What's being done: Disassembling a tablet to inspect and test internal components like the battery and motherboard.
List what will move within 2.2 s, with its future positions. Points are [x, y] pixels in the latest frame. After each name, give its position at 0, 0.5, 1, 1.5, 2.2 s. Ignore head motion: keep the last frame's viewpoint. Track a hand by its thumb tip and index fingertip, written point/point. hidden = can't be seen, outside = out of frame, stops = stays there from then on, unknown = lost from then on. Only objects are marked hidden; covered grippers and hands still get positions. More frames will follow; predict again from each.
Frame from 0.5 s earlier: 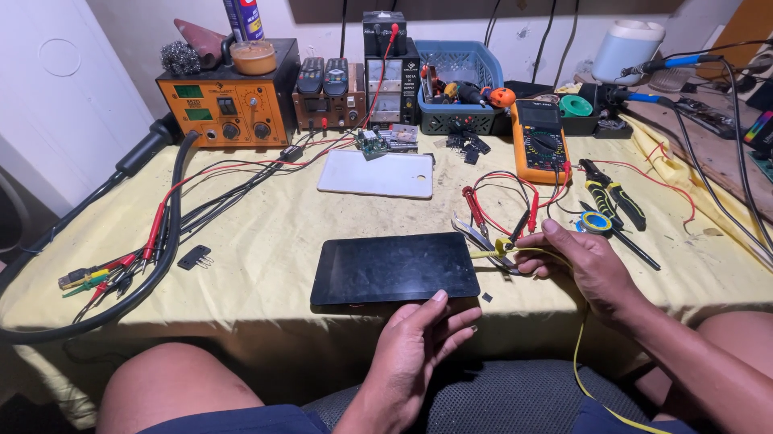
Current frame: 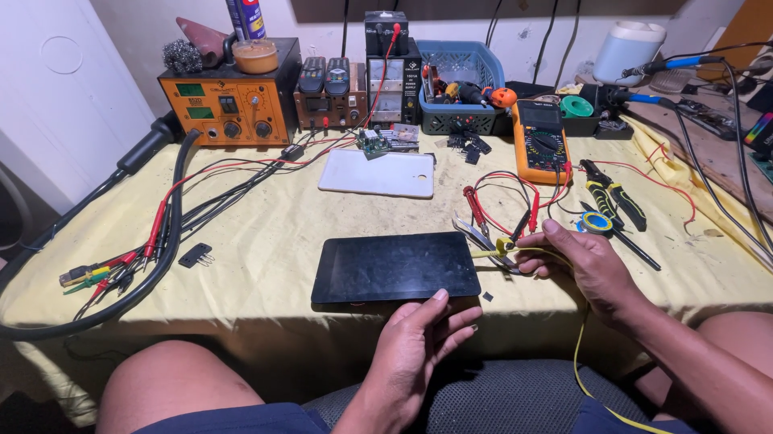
right hand: [544, 222]/[517, 244] [543, 221]/[516, 245] [544, 222]/[516, 245] [542, 224]/[516, 244] [579, 241]/[549, 244]

